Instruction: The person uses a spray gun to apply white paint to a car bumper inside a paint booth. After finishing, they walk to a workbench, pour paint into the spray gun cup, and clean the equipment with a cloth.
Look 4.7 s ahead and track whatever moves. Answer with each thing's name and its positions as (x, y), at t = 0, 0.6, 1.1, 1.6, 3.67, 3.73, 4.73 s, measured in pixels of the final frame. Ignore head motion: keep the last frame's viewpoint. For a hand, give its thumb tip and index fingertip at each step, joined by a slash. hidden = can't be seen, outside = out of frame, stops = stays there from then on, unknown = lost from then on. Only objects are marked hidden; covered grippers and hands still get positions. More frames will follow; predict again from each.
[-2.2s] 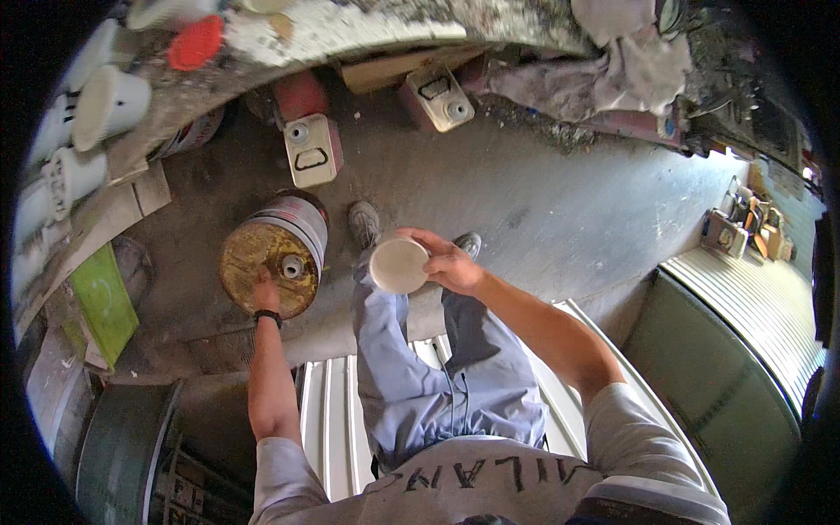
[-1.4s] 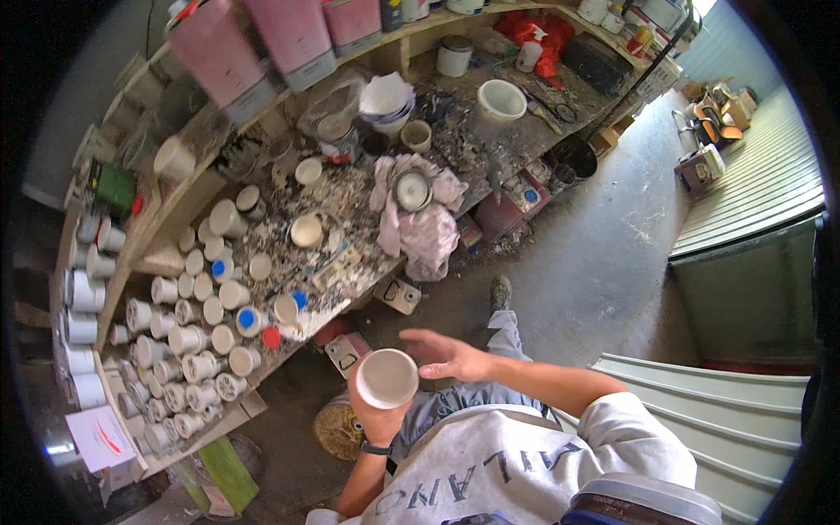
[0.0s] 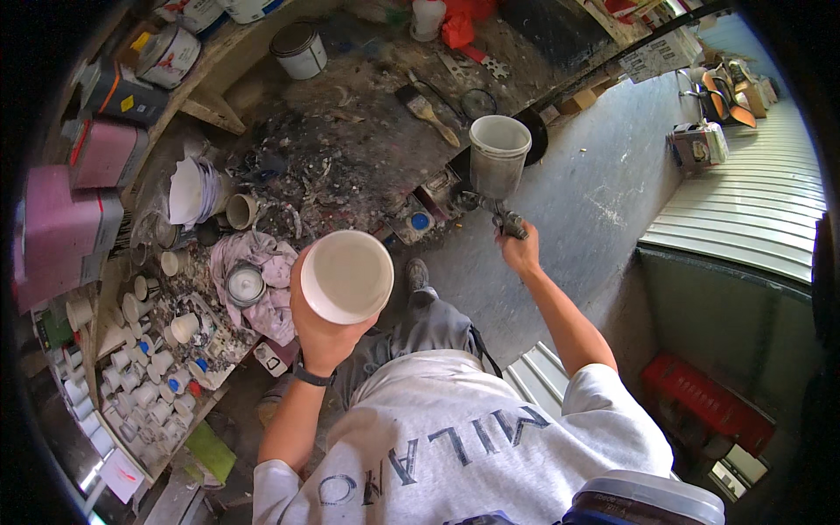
white plastic cup: (346, 277) (441, 194) (506, 189) (506, 191) (410, 139) stops
spray gun with paint cup: (499, 171) (513, 209) (514, 217) (514, 219) (298, 327) (294, 331) (582, 225)
round gray spray gun lid: (244, 285) (244, 285) (244, 285) (244, 285) (244, 357) (235, 365) (554, 192)
left hand: (376, 308)/(314, 247) (443, 245)/(410, 152) (476, 219)/(495, 151) (475, 219)/(494, 154) (265, 370)/(223, 301) (263, 377)/(217, 306) (342, 362)/(327, 313)
right hand: (499, 231)/(500, 232) (503, 254)/(505, 248) (502, 257)/(503, 247) (500, 258)/(501, 249) (418, 304)/(394, 277) (415, 306)/(389, 279) (620, 262)/(625, 226)

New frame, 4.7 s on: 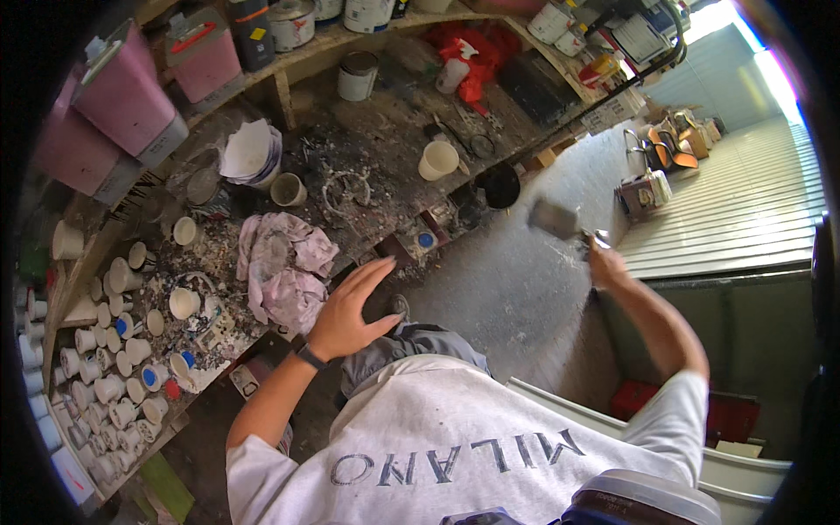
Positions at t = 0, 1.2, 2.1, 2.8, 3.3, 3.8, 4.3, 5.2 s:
spray gun with paint cup: (566, 224) (583, 233) (481, 245) (407, 254) (484, 243) (511, 198) (503, 208) (502, 227)
round gray spray gun lid: (537, 214) (566, 215) (478, 221) (384, 221) (266, 265) (274, 267) stops
left hand: (393, 321)/(390, 267) (322, 400)/(310, 378) (393, 286)/(386, 228) (392, 223)/(364, 188) (237, 264)/(250, 256) (258, 280)/(244, 275) (409, 251)/(398, 225) (441, 186)/(417, 157)
right hand: (593, 260)/(593, 233) (595, 264)/(600, 250) (498, 290)/(493, 262) (441, 302)/(440, 252) (484, 289)/(490, 264) (507, 245)/(510, 227) (512, 251)/(514, 231) (541, 242)/(539, 239)

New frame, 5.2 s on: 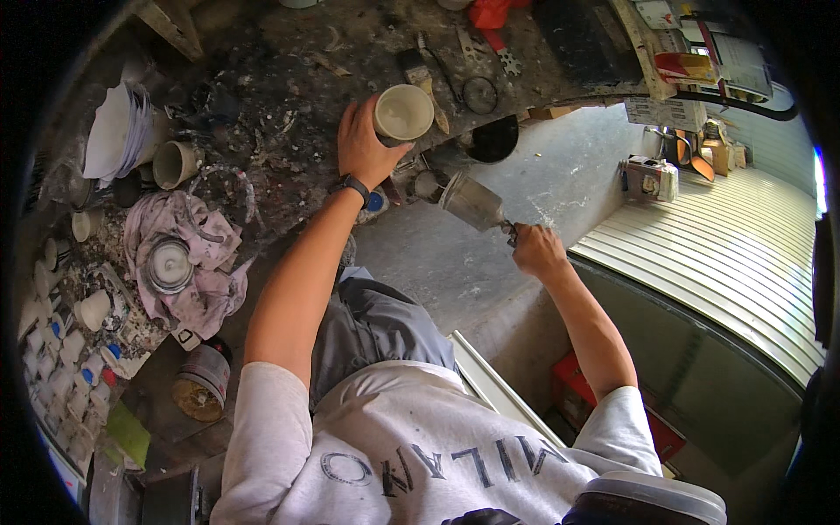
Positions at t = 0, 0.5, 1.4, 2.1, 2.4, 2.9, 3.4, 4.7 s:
white plastic cup: (403, 114) (417, 124) (558, 207) (412, 119) (384, 112) (392, 113) stops
spray gun with paint cup: (478, 206) (484, 229) (437, 223) (453, 226) (473, 227) (504, 218) (545, 223) (387, 253)
round gray spray gun lid: (169, 264) (169, 264) (169, 264) (169, 264) (169, 264) (169, 264) (174, 262) (300, 291)
left hand: (405, 141)/(377, 96) (410, 152)/(394, 96) (463, 218)/(508, 159) (400, 146)/(375, 95) (388, 137)/(353, 95) (302, 292)/(286, 258) (198, 284)/(152, 247) (320, 334)/(282, 222)
right hand: (522, 243)/(520, 236) (490, 273)/(494, 247) (445, 256)/(457, 225) (452, 265)/(462, 238) (462, 267)/(466, 250) (479, 267)/(487, 245) (506, 279)/(525, 252) (448, 323)/(437, 278)

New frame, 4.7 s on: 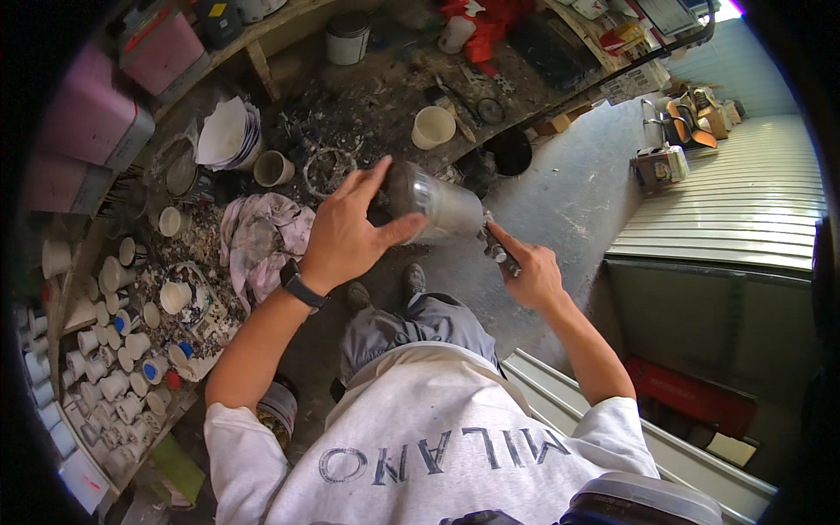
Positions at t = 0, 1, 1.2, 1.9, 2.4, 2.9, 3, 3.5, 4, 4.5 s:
spray gun with paint cup: (450, 213) (603, 200) (583, 190) (568, 200) (505, 210) (451, 252) (439, 245) (499, 270) (526, 187) (514, 185)
round gray spray gun lid: (402, 201) (582, 193) (563, 183) (551, 187) (497, 176) (425, 237) (386, 242) (273, 251) (268, 255) (268, 255)
left hand: (418, 223)/(385, 167) (381, 350)/(367, 327) (371, 348)/(357, 325) (377, 348)/(362, 327) (465, 266)/(454, 202) (454, 256)/(388, 191) (411, 255)/(344, 212) (290, 257)/(265, 230) (301, 284)/(270, 260) (368, 294)/(346, 267)
right hand: (507, 266)/(490, 221) (621, 220)/(622, 204) (608, 212)/(608, 193) (591, 226)/(591, 214) (525, 262)/(521, 235) (481, 296)/(478, 253) (463, 294)/(471, 259) (484, 310)/(488, 289) (515, 242)/(520, 218) (532, 232)/(533, 209)

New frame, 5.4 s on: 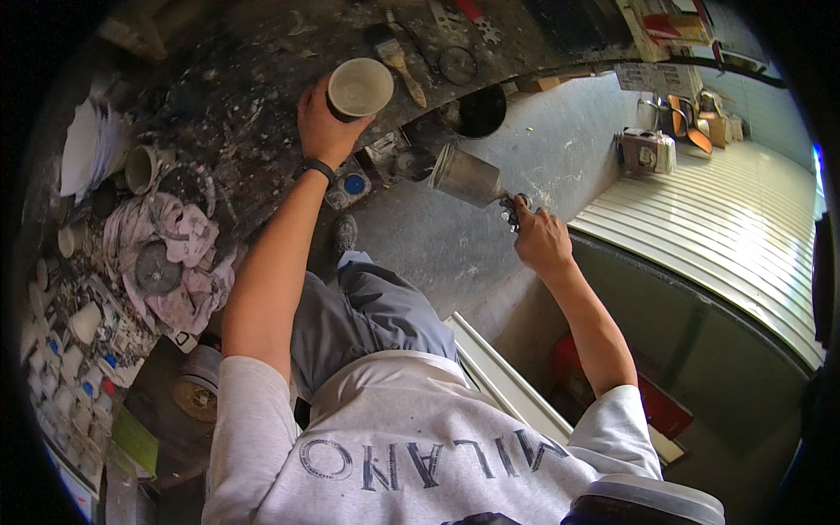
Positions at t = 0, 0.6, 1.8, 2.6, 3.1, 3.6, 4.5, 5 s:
white plastic cup: (360, 89) (425, 116) (516, 167) (353, 86) stops
spray gun with paint cup: (471, 180) (431, 203) (434, 219) (477, 204) (498, 195) (487, 212) (278, 254) (253, 245)
round gray spray gun lid: (157, 268) (157, 268) (157, 268) (157, 268) (157, 268) (163, 257) (148, 343) (173, 286)
left hand: (369, 115)/(335, 76) (394, 155)/(378, 78) (447, 188)/(474, 132) (361, 115)/(334, 77) (296, 242)/(287, 210) (189, 267)/(158, 233) (184, 317)/(141, 278) (180, 254)/(180, 230)
right hand: (523, 223)/(519, 202) (442, 240)/(448, 211) (443, 250)/(449, 219) (457, 254)/(462, 242) (474, 247)/(476, 230) (460, 273)/(464, 253) (348, 313)/(315, 266) (337, 303)/(308, 254)

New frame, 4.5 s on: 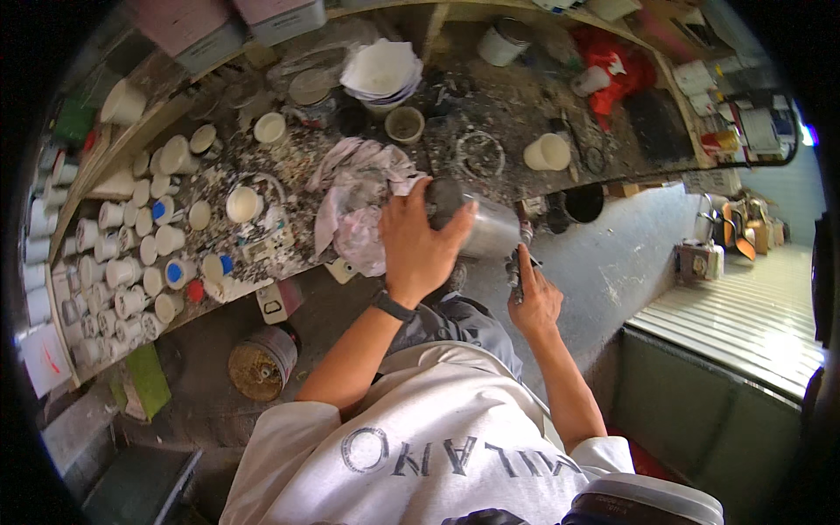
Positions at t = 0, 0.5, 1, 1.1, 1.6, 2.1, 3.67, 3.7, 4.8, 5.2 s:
spray gun with paint cup: (490, 232) (474, 219) (615, 277) (646, 293) (634, 270) (609, 284) (580, 277) (577, 274) (607, 261) (560, 260)
round gray spray gun lid: (444, 210) (445, 202) (595, 274) (632, 289) (624, 255) (594, 273) (649, 220) (652, 219) (678, 170) (568, 201)
stained pink cloth: (357, 201) (357, 201) (357, 201) (357, 201) (357, 201) (357, 201) (403, 233) (406, 238) (417, 252) (432, 254)
left hand: (472, 215)/(425, 179) (468, 183)/(433, 179) (504, 288)/(481, 240) (472, 304)/(447, 269) (387, 341)/(367, 319) (324, 280)/(292, 256) (378, 229)/(408, 225) (389, 235)/(418, 236) (436, 273)/(457, 261) (433, 248)/(448, 215)
right hand: (518, 295)/(525, 243) (513, 285)/(514, 239) (631, 296)/(631, 287) (661, 306)/(659, 298) (645, 293)/(647, 284) (633, 309)/(632, 294) (523, 355)/(521, 339) (512, 357)/(508, 345) (541, 361)/(522, 317) (487, 346)/(492, 337)

